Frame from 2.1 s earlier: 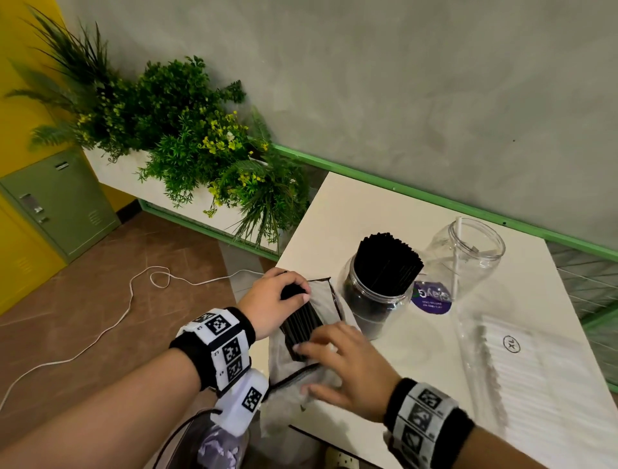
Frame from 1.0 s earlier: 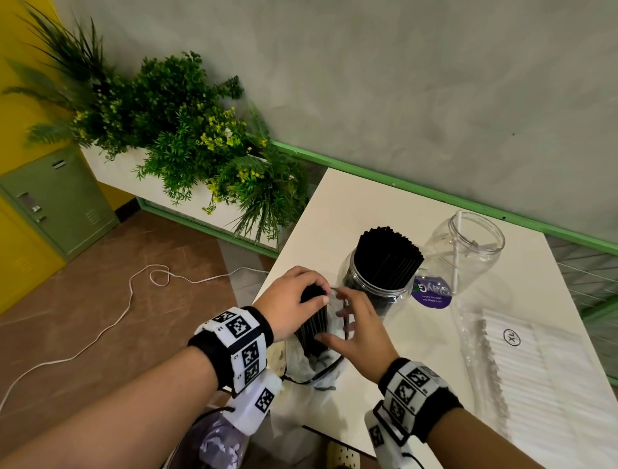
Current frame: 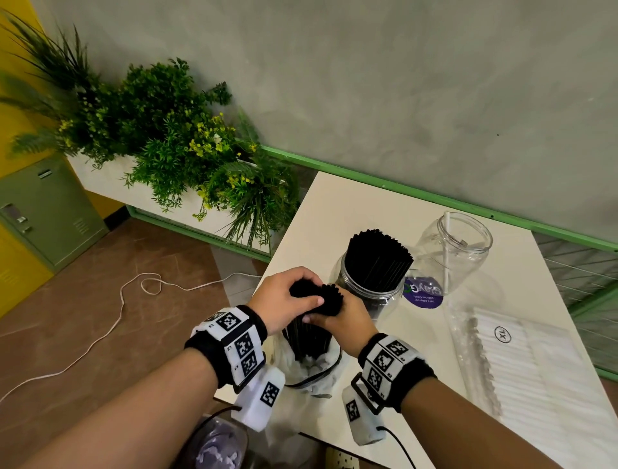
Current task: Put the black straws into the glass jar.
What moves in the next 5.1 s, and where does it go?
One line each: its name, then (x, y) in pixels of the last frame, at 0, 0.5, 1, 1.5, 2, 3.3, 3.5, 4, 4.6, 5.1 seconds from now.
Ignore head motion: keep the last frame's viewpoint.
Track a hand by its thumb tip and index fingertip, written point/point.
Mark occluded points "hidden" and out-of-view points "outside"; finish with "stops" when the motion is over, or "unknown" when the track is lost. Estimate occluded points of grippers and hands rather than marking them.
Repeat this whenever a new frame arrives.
handful of black straws: hidden (333, 313) (333, 311) (390, 271) (429, 232) (394, 251) (390, 256) (392, 260) hidden hidden
right hand: (302, 318)/(311, 296) (319, 306)/(321, 298) (319, 307)/(320, 292) (401, 245)/(427, 211) (452, 204)/(491, 171) (384, 238)/(392, 219) (389, 243)/(389, 235) (391, 239)/(389, 232) (377, 248)/(373, 243) (365, 250)/(369, 216)

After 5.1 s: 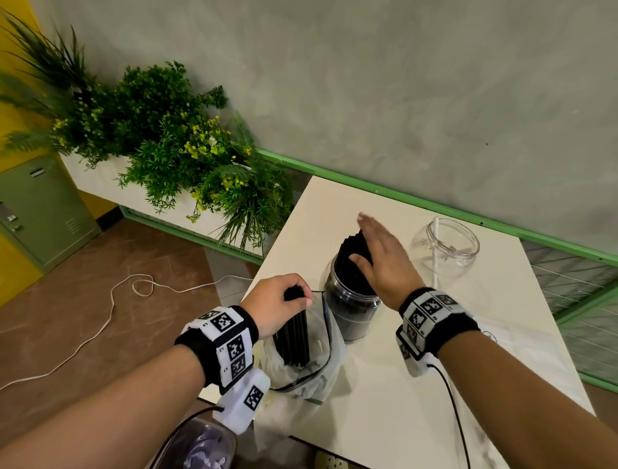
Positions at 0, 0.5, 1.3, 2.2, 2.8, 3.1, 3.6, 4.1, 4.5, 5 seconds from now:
bundle of black straws: (292, 333) (292, 331) (282, 323) (282, 324) (281, 323) (280, 323) (281, 323) (279, 321) (284, 325) (285, 324)
left hand: (309, 299)/(309, 299) (310, 298)/(311, 298) (299, 291)/(300, 290) (301, 292)/(301, 290) (300, 291)/(301, 289) (298, 290)/(299, 288) (299, 291)/(301, 289) (297, 288)/(295, 281) (300, 296)/(294, 281) (285, 293)/(294, 277)
right hand: (354, 253)/(359, 220) (338, 270)/(335, 239) (342, 256)/(330, 244) (353, 274)/(356, 230) (343, 241)/(338, 219) (361, 258)/(356, 229) (333, 239)/(337, 233) (334, 261)/(333, 236) (276, 333)/(285, 288) (277, 320)/(284, 304)

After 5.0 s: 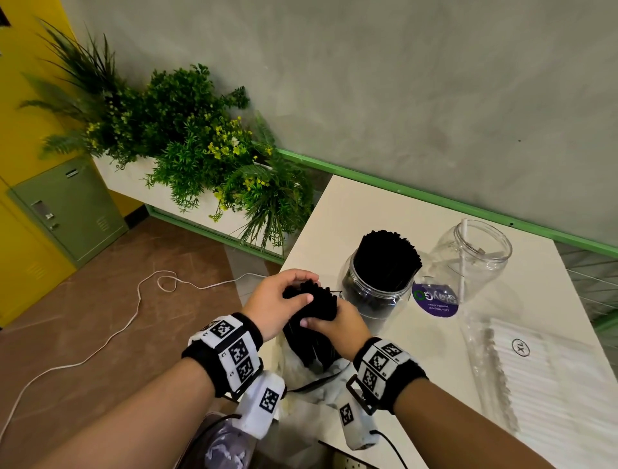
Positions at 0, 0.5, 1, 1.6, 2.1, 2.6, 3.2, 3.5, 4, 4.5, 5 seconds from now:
handful of black straws: hidden (339, 313) (339, 320) (419, 257) (435, 234) (423, 234) (409, 236) (400, 250) (391, 256) (396, 261) hidden
left hand: (310, 296)/(319, 280) (312, 286)/(329, 271) (321, 289)/(338, 274) (317, 288)/(337, 291) stops
right hand: (301, 322)/(308, 306) (321, 305)/(324, 297) (333, 295)/(336, 279) (447, 218)/(478, 175) (471, 196)/(498, 170) (443, 203)/(459, 175) (416, 204)/(423, 178) (395, 229)/(402, 213) (377, 233)/(391, 212) (388, 253)/(394, 235) (423, 260)/(414, 252)

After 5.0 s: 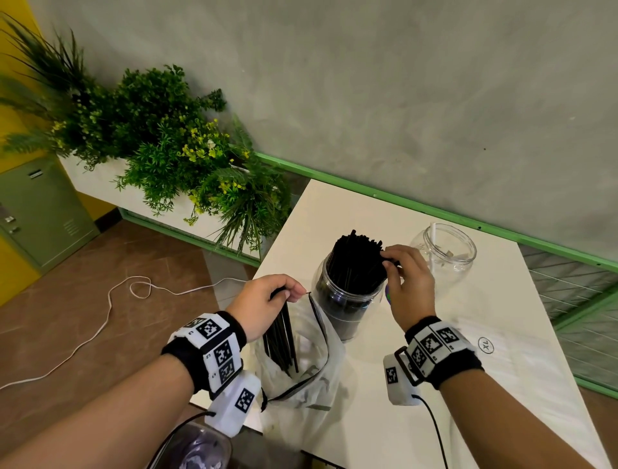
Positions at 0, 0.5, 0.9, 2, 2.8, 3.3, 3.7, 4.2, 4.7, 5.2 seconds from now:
bundle of black straws: (280, 337) (280, 337) (279, 335) (276, 334) (277, 332) (279, 327) (297, 320) (330, 331) (335, 330) (349, 348)
translucent plastic bag with black rim: (303, 363) (303, 363) (303, 363) (303, 363) (303, 363) (303, 363) (265, 356) (282, 354) (297, 350) (307, 368)
left hand: (283, 290)/(303, 293) (283, 290)/(303, 293) (281, 290)/(302, 292) (278, 289)/(297, 292) (279, 288)/(299, 290) (285, 295)/(300, 291) (259, 303)/(259, 295) (261, 338)/(278, 314) (293, 327)/(300, 288) (269, 412)/(285, 369)
right hand: (390, 263)/(382, 255) (352, 264)/(362, 237) (372, 255)/(363, 230) (325, 267)/(325, 241) (359, 271)/(362, 235) (256, 354)/(273, 313) (276, 324)/(280, 323) (312, 324)/(315, 324) (323, 327)/(328, 324) (336, 357)/(332, 351)

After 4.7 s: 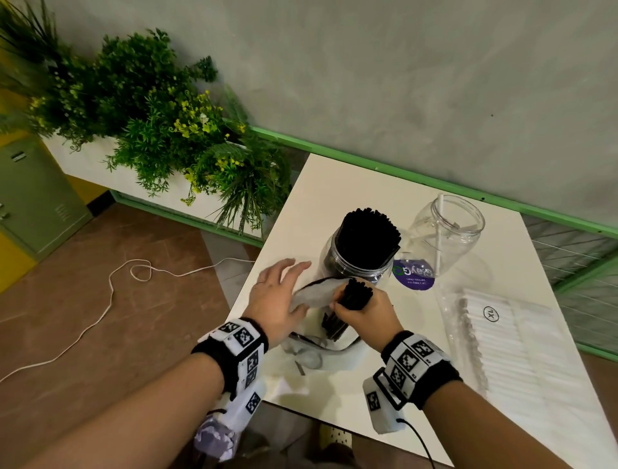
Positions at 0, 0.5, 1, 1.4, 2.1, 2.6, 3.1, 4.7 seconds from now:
bundle of black straws: (348, 306) (362, 322) (406, 281) (430, 213) (388, 224) (391, 229) (383, 224) hidden
translucent plastic bag with black rim: (314, 327) (319, 343) (335, 344) (332, 345) (330, 340) (322, 343) (326, 332) (326, 332)
left hand: (305, 304)/(310, 265) (283, 386)/(296, 344) (301, 356)/(305, 343) (321, 294)/(332, 271) (330, 313)/(341, 305) (311, 307)/(345, 287) (348, 259)/(344, 237) (363, 249)/(369, 226)
right hand: (335, 303)/(340, 300) (349, 332)/(345, 326) (385, 289)/(382, 281) (402, 226)/(400, 217) (365, 240)/(364, 233) (363, 240)/(367, 231) (376, 214)/(407, 168) (389, 254)/(398, 211)

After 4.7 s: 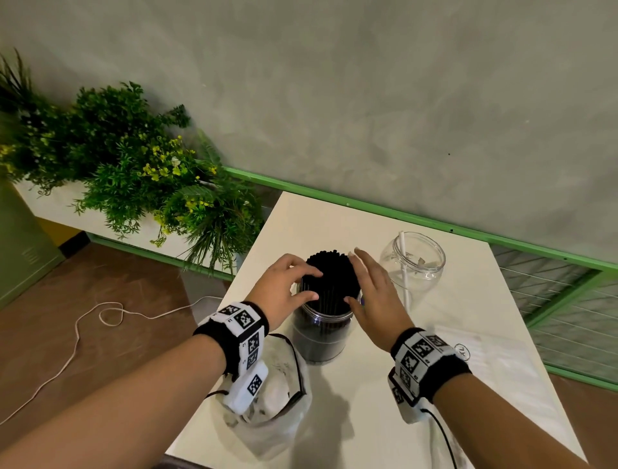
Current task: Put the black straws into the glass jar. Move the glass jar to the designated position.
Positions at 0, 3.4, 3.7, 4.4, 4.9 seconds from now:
round clear glass jar: (412, 267) hidden hidden hidden (378, 362)
white wrapped straw: (404, 270) hidden hidden hidden (375, 354)

